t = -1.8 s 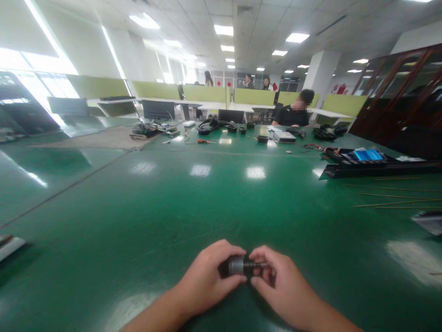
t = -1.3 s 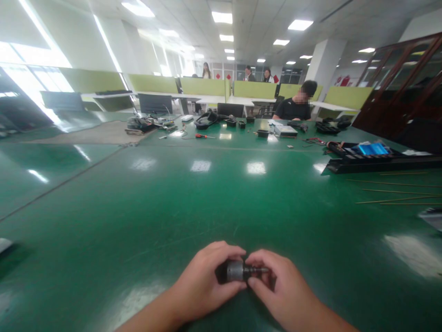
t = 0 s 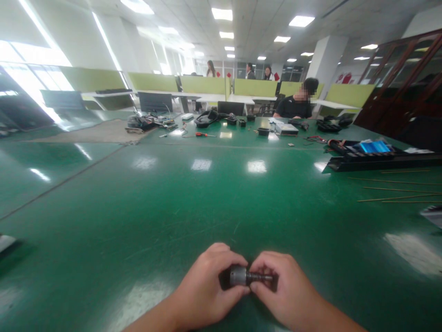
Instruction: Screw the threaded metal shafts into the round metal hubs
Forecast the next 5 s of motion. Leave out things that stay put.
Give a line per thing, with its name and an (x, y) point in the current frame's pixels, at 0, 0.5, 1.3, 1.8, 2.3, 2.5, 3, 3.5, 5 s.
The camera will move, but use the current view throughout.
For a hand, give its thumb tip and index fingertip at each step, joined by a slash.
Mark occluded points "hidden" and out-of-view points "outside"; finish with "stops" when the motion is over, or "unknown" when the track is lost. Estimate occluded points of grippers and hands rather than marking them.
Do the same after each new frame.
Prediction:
small coil spring: (258, 277) (258, 276) (259, 275) (259, 274) (260, 272) (260, 272) (260, 271) stops
left hand: (243, 288)/(247, 274) (245, 287)/(247, 272) (244, 286)/(247, 271) (245, 287)/(248, 271) (243, 283)/(247, 268) (243, 283)/(247, 268) (242, 282)/(245, 266) (242, 281)/(245, 264) (241, 278)/(243, 260)
right hand: (258, 285)/(255, 286) (257, 284)/(256, 287) (253, 281)/(256, 286) (253, 280)/(256, 287) (253, 279)/(257, 287) (253, 276)/(257, 285) stops

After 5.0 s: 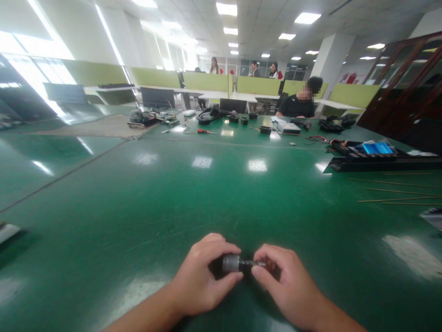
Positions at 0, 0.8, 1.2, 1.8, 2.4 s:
metal hub with shaft: (233, 264) (231, 260) (230, 259) (229, 258) (226, 249)
small coil spring: (260, 264) (262, 261) (263, 259) (266, 258) (284, 243)
left hand: (239, 272)/(241, 255) (237, 269)/(240, 254) (237, 269)/(239, 252) (236, 267)/(238, 251) (235, 259)/(233, 246)
right hand: (254, 269)/(257, 277) (256, 263)/(260, 274) (257, 261)/(262, 273) (258, 259)/(263, 270) (284, 228)/(287, 263)

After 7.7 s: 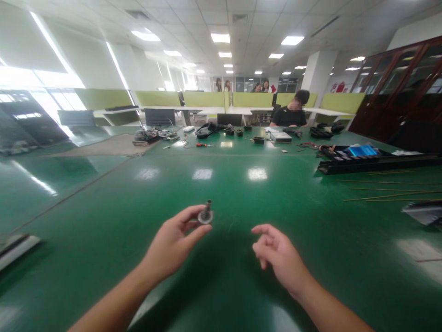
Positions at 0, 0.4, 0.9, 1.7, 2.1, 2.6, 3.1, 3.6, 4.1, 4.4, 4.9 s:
metal hub with shaft: hidden (228, 257) (230, 261) (232, 265) (231, 269) (231, 269) (231, 268) (230, 268) (230, 268) stops
small coil spring: hidden (240, 254) (243, 261) (247, 265) (247, 269) (248, 269) (247, 268) (247, 268) (247, 267) stops
right hand: (252, 247)/(251, 235) (249, 271)/(242, 250) (248, 278)/(242, 267) (245, 275)/(241, 276) (245, 279)/(243, 280) (242, 275)/(242, 280) (243, 275)/(243, 281) (242, 275)/(243, 281) (242, 272)/(242, 277) (243, 272)/(242, 276) (244, 271)/(242, 274)

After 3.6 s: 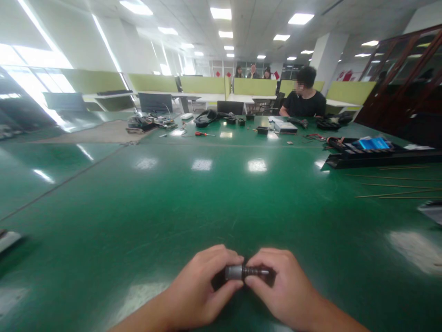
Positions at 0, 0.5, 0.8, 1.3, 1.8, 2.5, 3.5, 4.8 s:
metal hub with shaft: (235, 272) (235, 271) (234, 270) (233, 268) (232, 266) (231, 265) (229, 260) (227, 257)
small coil spring: (253, 271) (253, 270) (253, 269) (253, 266) (254, 265) (255, 263) (258, 258) (261, 254)
left hand: (237, 283)/(246, 267) (237, 282)/(244, 265) (235, 282)/(243, 265) (234, 278)/(242, 263) (233, 277)/(241, 262) (232, 273)/(240, 259) (231, 270)/(238, 256) (229, 264)/(236, 250)
right hand: (249, 279)/(250, 285) (249, 275)/(249, 281) (249, 275)/(248, 280) (250, 274)/(248, 277) (251, 272)/(250, 275) (251, 268)/(250, 272) (255, 264)/(253, 267) (256, 259)/(256, 264)

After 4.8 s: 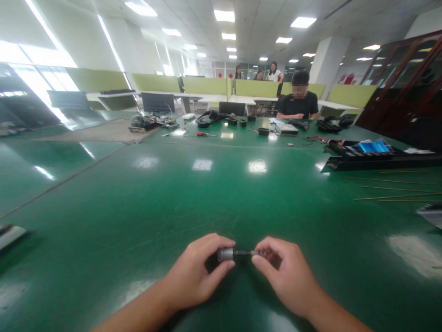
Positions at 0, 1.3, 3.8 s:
small coil spring: (260, 253) (265, 249) (243, 261)
left hand: (228, 262)/(236, 248) (227, 254)/(232, 242) (154, 244)/(141, 219)
right hand: (255, 258)/(255, 263) (256, 251)/(258, 260) (242, 267)/(245, 277)

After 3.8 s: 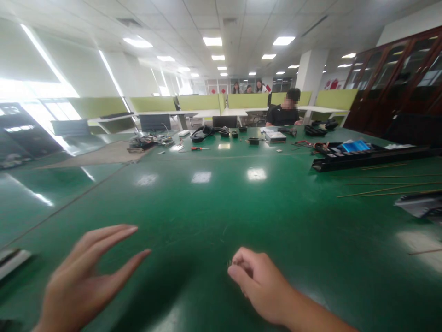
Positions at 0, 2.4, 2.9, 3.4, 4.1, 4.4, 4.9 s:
metal hub with shaft: hidden hidden hidden (135, 226) (225, 277) (220, 268) (222, 267)
right hand: (229, 269)/(233, 279) (224, 280)/(225, 304) (223, 282)/(225, 307) (232, 260)/(232, 276) (257, 269)/(243, 256) (250, 281)/(240, 268) (243, 281)/(233, 264)

